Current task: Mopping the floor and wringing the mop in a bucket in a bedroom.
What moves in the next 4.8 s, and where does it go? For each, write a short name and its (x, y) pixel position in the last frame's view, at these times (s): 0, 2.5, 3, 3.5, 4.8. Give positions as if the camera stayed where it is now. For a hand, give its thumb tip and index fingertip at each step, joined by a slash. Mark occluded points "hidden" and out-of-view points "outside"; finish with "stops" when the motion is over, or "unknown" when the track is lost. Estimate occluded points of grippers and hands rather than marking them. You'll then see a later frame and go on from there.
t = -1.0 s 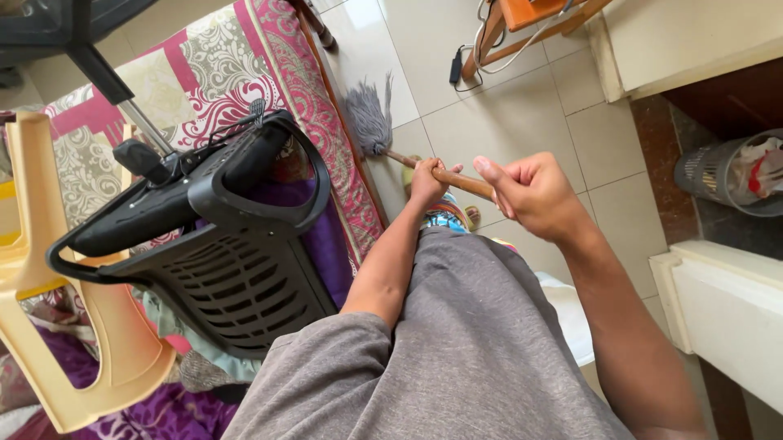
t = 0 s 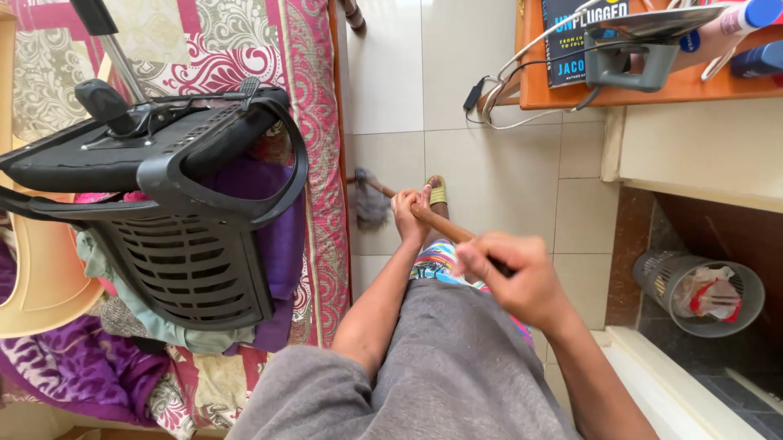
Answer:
grey string mop with wooden handle: (416, 210) (509, 321) (452, 312) (566, 357) (555, 213)
left hand: (430, 191)/(422, 206) (542, 363)/(524, 348) (436, 295)/(426, 285) (559, 330)/(540, 330) (487, 289)/(481, 263)
right hand: (463, 251)/(468, 264) outside (548, 365)/(537, 385) outside (526, 300)/(520, 290)

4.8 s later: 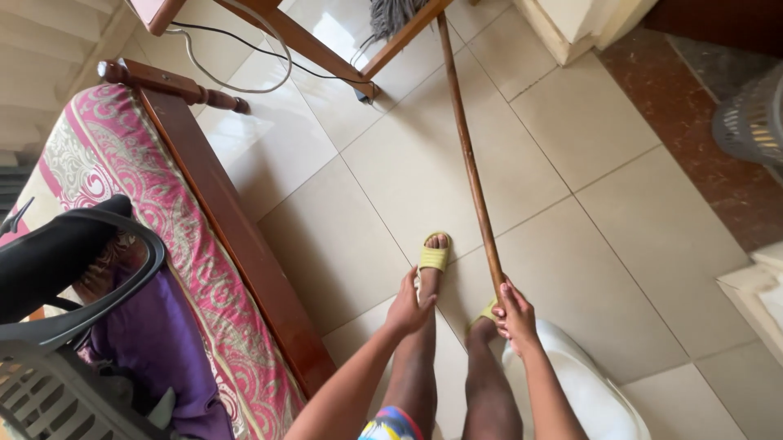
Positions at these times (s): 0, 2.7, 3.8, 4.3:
grey string mop with wooden handle: (465, 141) (523, 401) outside outside
left hand: (436, 297)/(413, 263) (556, 411)/(545, 386) (381, 377)/(366, 366) outside/(525, 438)
right hand: (502, 284)/(499, 274) outside outside unknown

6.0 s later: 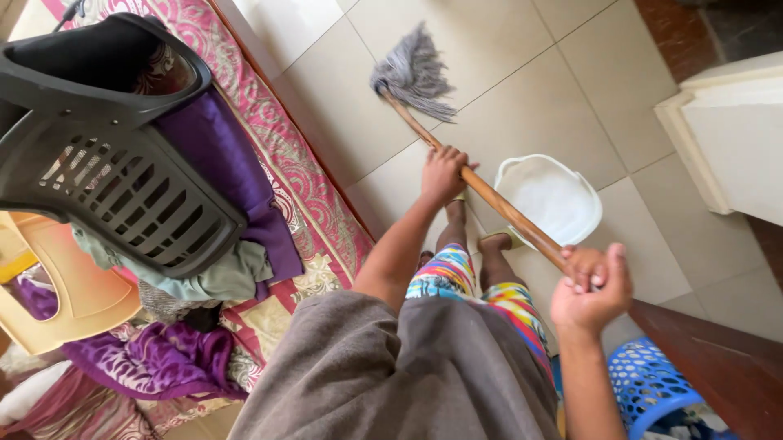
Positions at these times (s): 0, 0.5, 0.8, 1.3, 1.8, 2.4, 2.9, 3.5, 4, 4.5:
grey string mop with wooden handle: (465, 174) (393, 103) (435, 115) (565, 191) (741, 214) (758, 250) (584, 273) (519, 356) (624, 438) outside
left hand: (476, 166)/(462, 166) (384, 114)/(380, 101) (420, 112)/(410, 115) (530, 168)/(528, 184) (710, 166)/(695, 183) outside/(759, 238) (599, 238)/(590, 233) (544, 285)/(530, 291) (599, 351)/(590, 350) (648, 359)/(637, 359)
right hand: (624, 248)/(603, 281) (492, 107)/(495, 127) (531, 87)/(543, 107) (744, 146)/(765, 180) outside outside outside outside outside outside

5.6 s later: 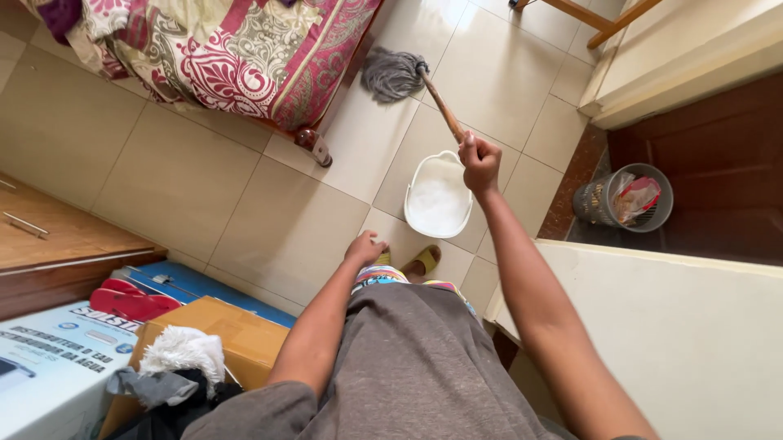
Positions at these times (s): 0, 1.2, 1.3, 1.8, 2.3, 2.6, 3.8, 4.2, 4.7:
grey string mop with wooden handle: (433, 93) (554, 186) (559, 197) (543, 272) (552, 280) (588, 206) (522, 141) (510, 132) (527, 132)
left hand: (388, 243)/(375, 233) (493, 275)/(485, 268) (511, 283)/(503, 272) (598, 318)/(595, 293) (594, 307)/(572, 304) (637, 257)/(596, 264) (446, 227)/(446, 232) (428, 244)/(429, 249) (433, 251)/(432, 257)
right hand: (464, 139)/(462, 165) (625, 297)/(606, 316) (636, 307)/(614, 327) (750, 391)/(729, 415) outside/(769, 359) (564, 276)/(572, 254) (615, 140)/(604, 159) (518, 185)/(516, 195) (595, 138)/(588, 158)

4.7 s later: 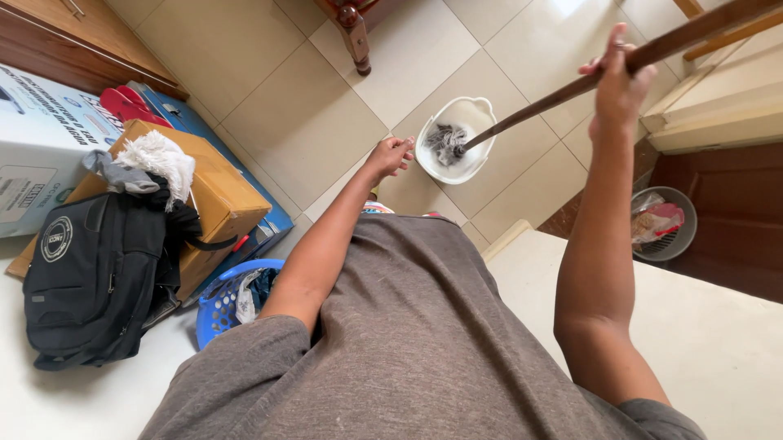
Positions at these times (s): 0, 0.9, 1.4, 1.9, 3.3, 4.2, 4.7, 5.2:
grey string mop with wooden handle: (569, 92) (564, 240) (564, 240) (564, 240) hidden hidden hidden hidden
left hand: (413, 140)/(411, 152) (392, 163)/(387, 169) (305, 114)/(307, 122) (208, 42)/(214, 51) outside outside outside outside
right hand: (618, 32)/(602, 62) (555, 230)/(554, 245) (393, 156)/(395, 156) outside/(259, 2) outside outside outside outside

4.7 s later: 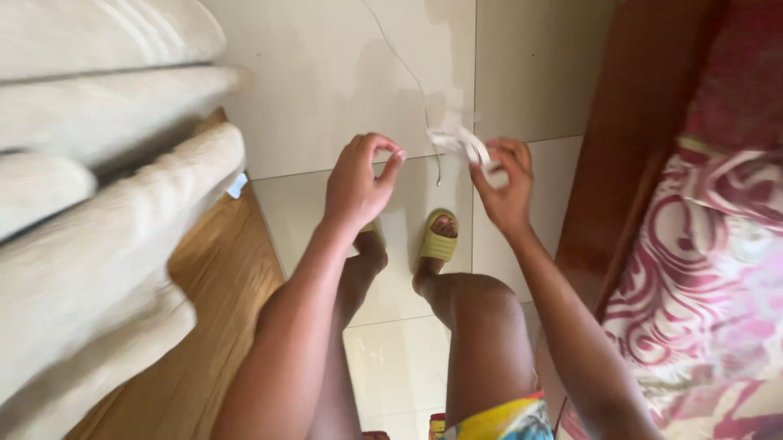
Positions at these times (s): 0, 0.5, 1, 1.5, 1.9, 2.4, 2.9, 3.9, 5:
flat white cord: (467, 147) outside (748, 309) stops
white charger plug with thin cable: (410, 71) (380, 30) outside outside outside outside (340, 76) (322, 116) hidden
left hand: (404, 157)/(394, 154) (393, 289)/(385, 278) (326, 131)/(308, 122) outside outside outside (365, 85)/(351, 76) (347, 129)/(323, 114) unknown
right hand: (475, 168)/(484, 161) outside (613, 408)/(597, 389) (499, 358)/(483, 341) (472, 335)/(457, 325) (436, 269)/(422, 265) outside outside outside

